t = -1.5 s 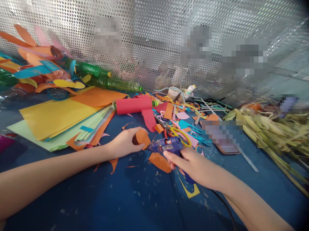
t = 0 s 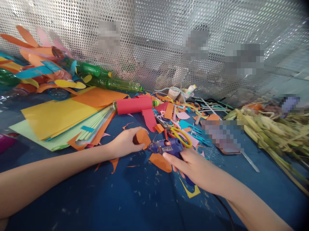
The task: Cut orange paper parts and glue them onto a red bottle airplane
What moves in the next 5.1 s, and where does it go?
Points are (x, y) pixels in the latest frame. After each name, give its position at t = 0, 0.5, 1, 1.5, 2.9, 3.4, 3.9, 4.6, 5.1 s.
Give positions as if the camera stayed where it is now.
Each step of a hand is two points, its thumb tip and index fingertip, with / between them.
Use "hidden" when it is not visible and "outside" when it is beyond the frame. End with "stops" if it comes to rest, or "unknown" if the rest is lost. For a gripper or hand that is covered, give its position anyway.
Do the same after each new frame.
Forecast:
blue hot glue gun: (169, 148) (173, 142) (174, 140) (201, 118) (189, 129) stops
folded orange paper tail piece: (143, 137) (143, 138) (143, 138) (143, 137) (144, 137) (143, 137) (144, 137) (144, 138) (148, 142)
flat rounded orange paper fin: (161, 162) (161, 162) (161, 162) (161, 162) (155, 154) (155, 152) (155, 152) (155, 153) (155, 155)
right hand: (165, 152)/(177, 171) (167, 147)/(178, 164) (168, 146)/(178, 163) (192, 124)/(195, 129) (158, 147)/(158, 142) (155, 144)/(159, 140) (155, 145)/(158, 142) (154, 145)/(157, 143) (154, 146)/(154, 146)

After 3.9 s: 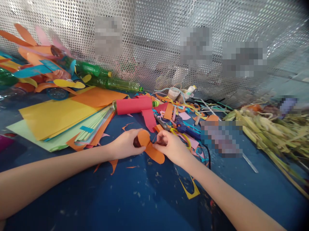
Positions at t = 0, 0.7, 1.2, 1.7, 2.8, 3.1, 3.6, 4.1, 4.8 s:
folded orange paper tail piece: (144, 138) (144, 139) (147, 143) (149, 146) (152, 139) (153, 139) (151, 140) stops
flat rounded orange paper fin: (155, 153) (155, 154) (155, 156) (155, 156) (147, 157) (147, 160) (150, 159) (149, 156) (146, 157)
left hand: (144, 147)/(147, 141) (145, 148)/(150, 137) (145, 149)/(152, 137) (144, 150)/(152, 138) (146, 145)/(149, 135) (144, 145)/(149, 144) (145, 145)/(147, 142) (147, 143)/(146, 136) (144, 144)/(146, 141)
right hand: (155, 146)/(158, 142) (154, 146)/(157, 144) (154, 146)/(154, 146) (157, 148)/(148, 148) (156, 147)/(156, 141) (157, 147)/(157, 142) (158, 146)/(156, 142) (158, 143)/(158, 137) (155, 146)/(154, 144)

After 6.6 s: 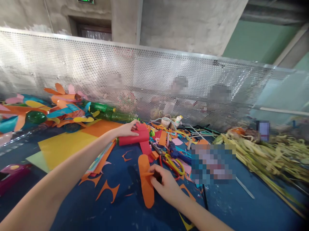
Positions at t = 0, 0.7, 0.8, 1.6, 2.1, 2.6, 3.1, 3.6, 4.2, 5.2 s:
blue hot glue gun: (180, 155) (180, 155) (180, 155) (180, 155) (180, 155) (180, 155) (180, 155) (177, 154) (184, 144) (168, 153)
folded orange paper tail piece: (145, 175) (145, 176) (145, 176) (148, 178) (148, 177) (148, 165) stops
flat rounded orange paper fin: (148, 194) (148, 195) (147, 194) (155, 193) (154, 191) (156, 171) stops
red bottle airplane: (135, 137) (135, 137) (135, 137) (132, 135) (137, 137) (138, 142) (139, 148) (140, 147) (141, 144) (140, 144)
left hand: (139, 136)/(140, 126) (139, 136)/(140, 132) (139, 136)/(141, 128) (133, 128)/(127, 123) (135, 139)/(145, 129) unknown
right hand: (153, 178)/(149, 176) (151, 178)/(147, 177) (152, 179)/(147, 177) (153, 179)/(148, 175) (151, 175)/(148, 175) (160, 169)/(154, 158) (161, 162)/(157, 154) (182, 159)/(177, 152) (180, 146)/(181, 143) (163, 156)/(161, 151)

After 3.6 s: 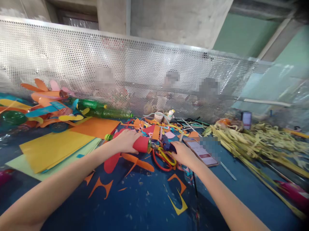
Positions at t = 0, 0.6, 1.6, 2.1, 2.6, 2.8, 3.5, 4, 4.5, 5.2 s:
blue hot glue gun: (169, 146) (175, 136) (159, 147) (159, 147) (157, 148) (159, 147) (159, 147) (160, 145) (172, 140) (170, 147)
red bottle airplane: (133, 142) (133, 139) (132, 139) (132, 139) (132, 140) (132, 140) (132, 140) (132, 139) (126, 136) (127, 141)
left hand: (138, 154)/(143, 134) (141, 149)/(142, 131) (140, 146)/(139, 132) (139, 145)/(138, 131) (138, 141)/(139, 132) (139, 143)/(139, 132) (136, 139)/(138, 132) (138, 143)/(138, 131) (136, 143)/(131, 130) (136, 150)/(137, 133)
right hand: (174, 151)/(169, 145) (171, 139)/(173, 136) (154, 150)/(153, 145) (154, 150)/(153, 146) (152, 152)/(150, 148) (154, 150)/(154, 148) (154, 149)/(154, 147) (155, 148)/(155, 147) (169, 144)/(171, 139) (144, 168)/(134, 164)

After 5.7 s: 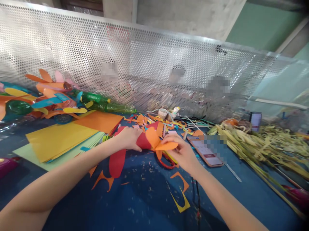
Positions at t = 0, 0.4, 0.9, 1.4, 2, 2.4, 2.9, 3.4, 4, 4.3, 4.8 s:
folded orange paper tail piece: (158, 144) (165, 135) (148, 134) (146, 137) (146, 138) (146, 137) (153, 138) (158, 139) (157, 138) stops
right hand: (164, 148)/(162, 146) (170, 135)/(169, 133) (155, 136)/(154, 132) (154, 139)/(153, 139) (153, 140)/(153, 140) (153, 140)/(153, 140) (155, 142)/(152, 137) (161, 138)/(157, 133) (158, 139)/(153, 136) (157, 139)/(153, 136) (154, 140)/(153, 136)

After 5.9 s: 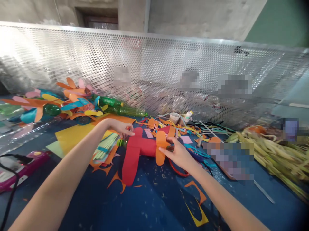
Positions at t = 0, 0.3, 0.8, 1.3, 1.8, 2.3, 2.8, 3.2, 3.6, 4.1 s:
folded orange paper tail piece: (162, 142) (161, 143) (169, 135) (172, 135) (172, 136) (166, 131) (167, 132) (158, 120) stops
red bottle airplane: (146, 146) (145, 147) (152, 132) (155, 134) (154, 134) (149, 130) (151, 128) (146, 123) stops
left hand: (133, 135)/(134, 134) (127, 144)/(137, 134) (138, 133)/(145, 123) (142, 133)/(149, 125) (143, 134)/(149, 128) (141, 130)/(143, 121) (139, 121)/(140, 122) (133, 118)/(134, 122) (132, 119)/(133, 120) (131, 118)/(132, 115)
right hand: (161, 148)/(164, 141) (161, 149)/(163, 139) (167, 142)/(172, 130) (171, 140)/(174, 129) (170, 141)/(173, 129) (172, 141)/(175, 130) (172, 141)/(173, 133) (178, 137)/(179, 130) (173, 143)/(170, 144) (170, 142)/(166, 137)

